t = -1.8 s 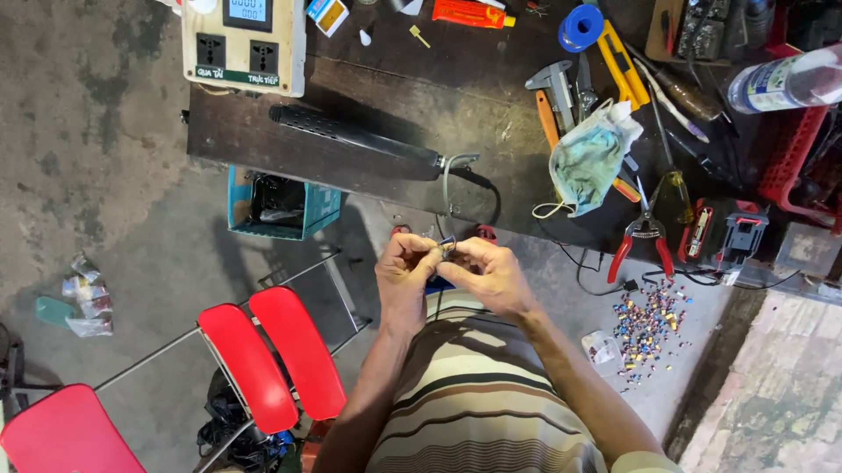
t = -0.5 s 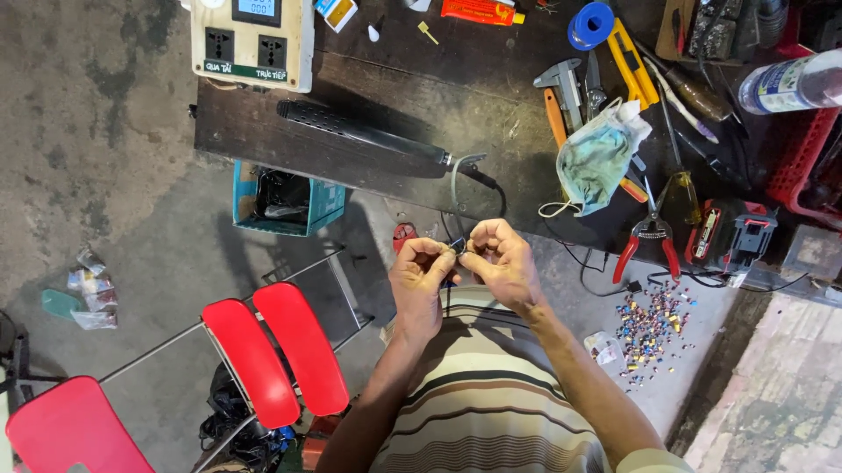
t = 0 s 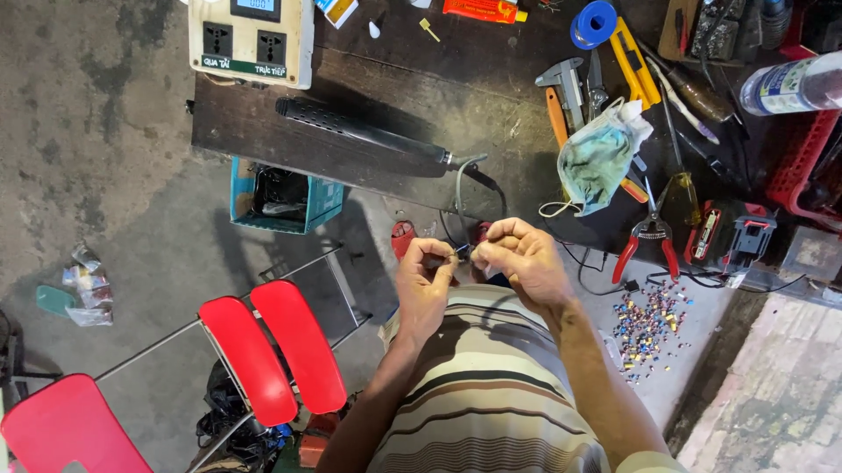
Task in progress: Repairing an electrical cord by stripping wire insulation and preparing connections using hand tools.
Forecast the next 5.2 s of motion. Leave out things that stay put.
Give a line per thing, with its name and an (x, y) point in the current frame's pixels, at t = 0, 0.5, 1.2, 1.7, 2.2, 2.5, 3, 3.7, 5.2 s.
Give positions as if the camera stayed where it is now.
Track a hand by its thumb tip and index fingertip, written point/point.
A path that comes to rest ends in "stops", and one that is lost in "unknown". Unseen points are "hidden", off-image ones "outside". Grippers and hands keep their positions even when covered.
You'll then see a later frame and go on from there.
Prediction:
black power cord with plug: (451, 269) (457, 272) (458, 286) (459, 288) (453, 287) (452, 287) (468, 264) (473, 264) (484, 270)
left hand: (453, 258)/(446, 255) (457, 257)/(447, 256) (448, 250)/(433, 251) (449, 254)/(439, 251) (455, 257)/(449, 249) (457, 259)/(452, 250) (464, 263)/(467, 264) (467, 259)/(470, 262) (486, 283)/(488, 285)
right hand: (478, 249)/(485, 235) (464, 258)/(462, 251) (460, 256)/(462, 263) (480, 263)/(484, 288) (466, 261)/(463, 263) (465, 264)/(466, 273) (465, 267)/(472, 268) (481, 256)/(470, 267) (507, 209)/(501, 213)

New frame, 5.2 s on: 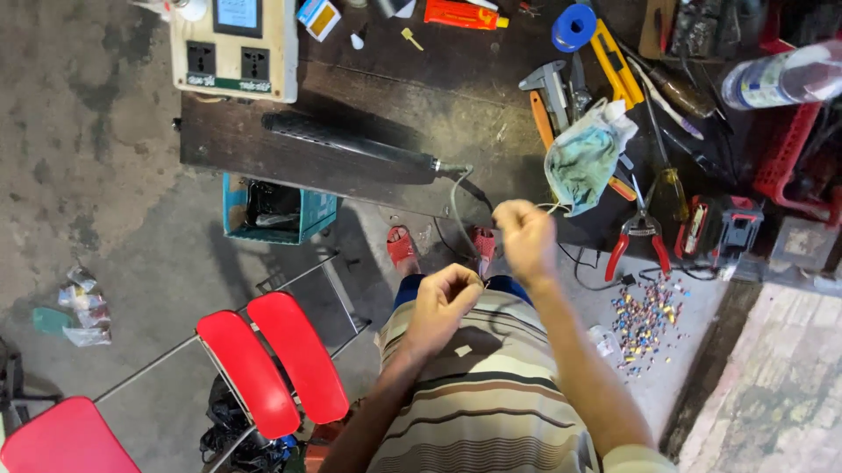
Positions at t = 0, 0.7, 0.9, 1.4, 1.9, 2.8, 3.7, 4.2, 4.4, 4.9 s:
black power cord with plug: (476, 273) (454, 260) (453, 271) (436, 272) (435, 268) (432, 292) (433, 273) (459, 299) (465, 288) (461, 283)
black hair straightener: (350, 143) (350, 143) (349, 143) (366, 130) stops
dark gray hair straightener cord: (455, 210) (454, 193) (476, 153) (503, 119) (471, 59) stops
left hand: (479, 286)/(480, 288) (450, 267)/(453, 266) (471, 293)/(472, 306) (439, 269)/(443, 253) (437, 270)/(432, 261) (431, 293)/(437, 304) (429, 282)/(440, 274) (448, 276)/(451, 278) (455, 282)/(452, 276) (448, 274)/(450, 268)
right hand: (497, 212)/(492, 216) (445, 237)/(440, 233) (481, 189)/(478, 190) (516, 174)/(539, 147) (445, 272)/(444, 272) (447, 282)/(438, 280) (445, 269)/(439, 253) (462, 268)/(456, 270) (464, 268)/(465, 267) (594, 237)/(659, 217)

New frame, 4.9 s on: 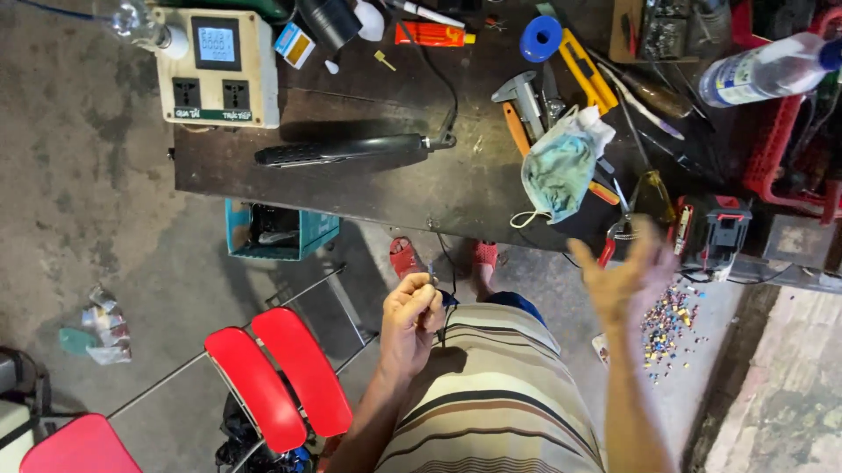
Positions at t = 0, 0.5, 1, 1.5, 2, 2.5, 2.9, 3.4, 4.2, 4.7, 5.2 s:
black power cord with plug: (443, 296) (444, 276) (443, 296) (415, 321) (409, 332) (400, 327) (402, 325) (406, 327) (406, 314) stops
red-handled snips: (621, 229) (634, 247) (488, 285) (449, 318) (444, 329) (444, 323) (442, 325) (447, 331) (465, 303) (455, 314) (453, 320)
left hand: (430, 288)/(432, 282) (439, 281)/(445, 275) (448, 289)/(452, 284) (415, 322)/(415, 320) (408, 337)/(411, 334) (406, 328)/(407, 326) (407, 328)/(408, 330) (408, 332)/(411, 332) (400, 323)/(405, 318) (412, 328)/(420, 328) (409, 328)/(418, 325)
right hand: (575, 244)/(638, 221) (605, 283)/(643, 244) (509, 302)/(492, 263) (474, 336)/(449, 299) (462, 340)/(438, 307) (467, 338)/(437, 299) (465, 341)/(435, 305) (465, 343)/(437, 311) (482, 328)/(454, 284) (477, 320)/(450, 295) (473, 325)/(442, 301)

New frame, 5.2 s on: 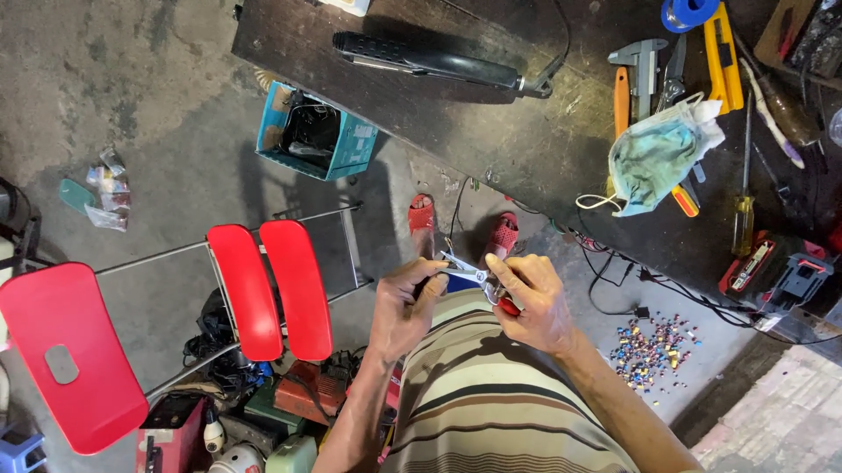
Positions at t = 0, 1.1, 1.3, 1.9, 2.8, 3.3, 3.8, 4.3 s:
black power cord with plug: (443, 263) (439, 273) (437, 273) (436, 272) (484, 283) (486, 282) (472, 252) (477, 257)
red-handled snips: (488, 281) (482, 281) (479, 284) (480, 286) (514, 239) (523, 250) (516, 274) (505, 279)
left hand: (445, 273)/(456, 273) (442, 277)/(439, 270) (439, 279)/(434, 272) (445, 281)/(436, 276) (481, 292)/(485, 280) (477, 282)/(477, 271) (470, 250)/(472, 239) (475, 251)/(474, 239)
right hand: (503, 294)/(485, 258) (497, 293)/(478, 255) (495, 296)/(475, 261) (495, 286)/(476, 262) (494, 268)/(496, 235) (499, 276)/(501, 240) (506, 311)/(502, 266) (500, 295)/(502, 260)

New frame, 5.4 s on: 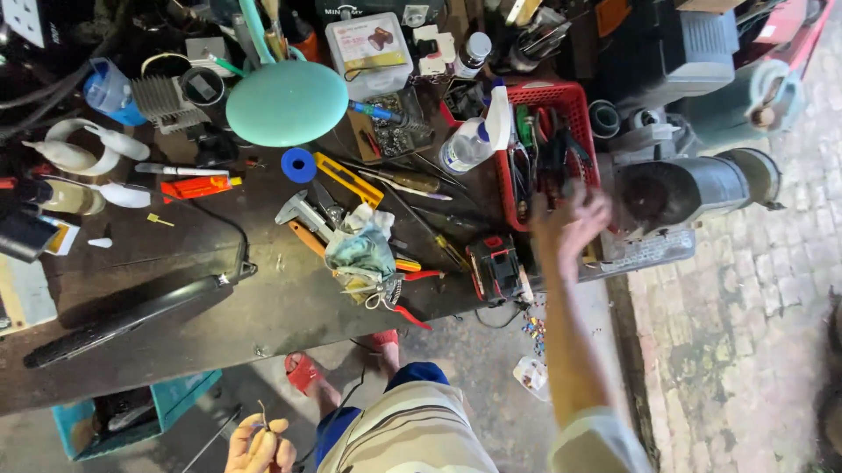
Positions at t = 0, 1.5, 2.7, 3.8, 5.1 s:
black power cord with plug: (267, 427) (267, 443) (267, 447) (270, 440) (272, 419)
red-handled wire stripper: hidden (289, 452) (297, 449) (292, 443) (473, 263)
left hand: (271, 440)/(261, 418) (270, 442)/(260, 436) (268, 446)/(262, 442) (271, 440)/(265, 433) (265, 422)/(270, 421)
right hand: (542, 193)/(576, 181) outside/(274, 468) outside/(283, 467) (295, 462)/outside (474, 295)/(480, 277)

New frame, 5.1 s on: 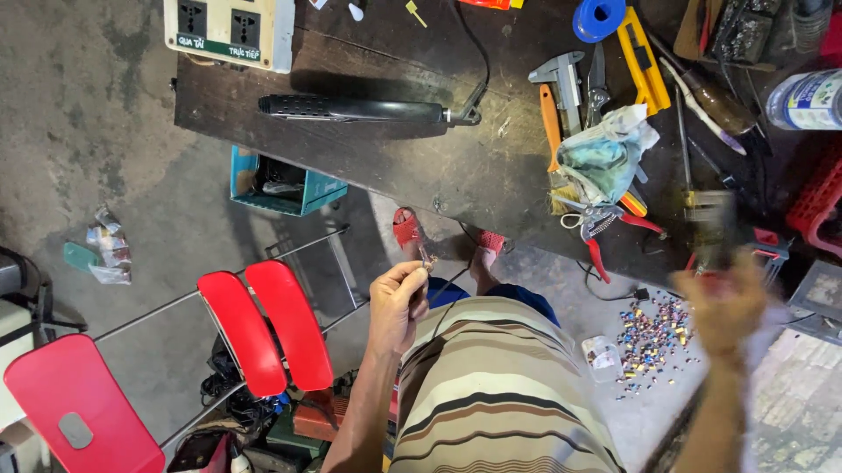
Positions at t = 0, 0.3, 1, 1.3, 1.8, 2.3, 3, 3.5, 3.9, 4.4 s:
black power cord with plug: (432, 273) (439, 276) (449, 299) (446, 303) (454, 310) (446, 291) (434, 245) (453, 234) stops
red-handled snips: (599, 219) (599, 219) (599, 219) (599, 219) (599, 219) (599, 219) (616, 245) (496, 272) (482, 272) (484, 267)
left hand: (425, 272)/(430, 274) (436, 278)/(439, 275) (447, 297)/(448, 299) (444, 302)/(445, 300) (455, 312)/(454, 308) (442, 301)/(442, 294) (431, 251)/(435, 241) (452, 238)/(454, 229) stops

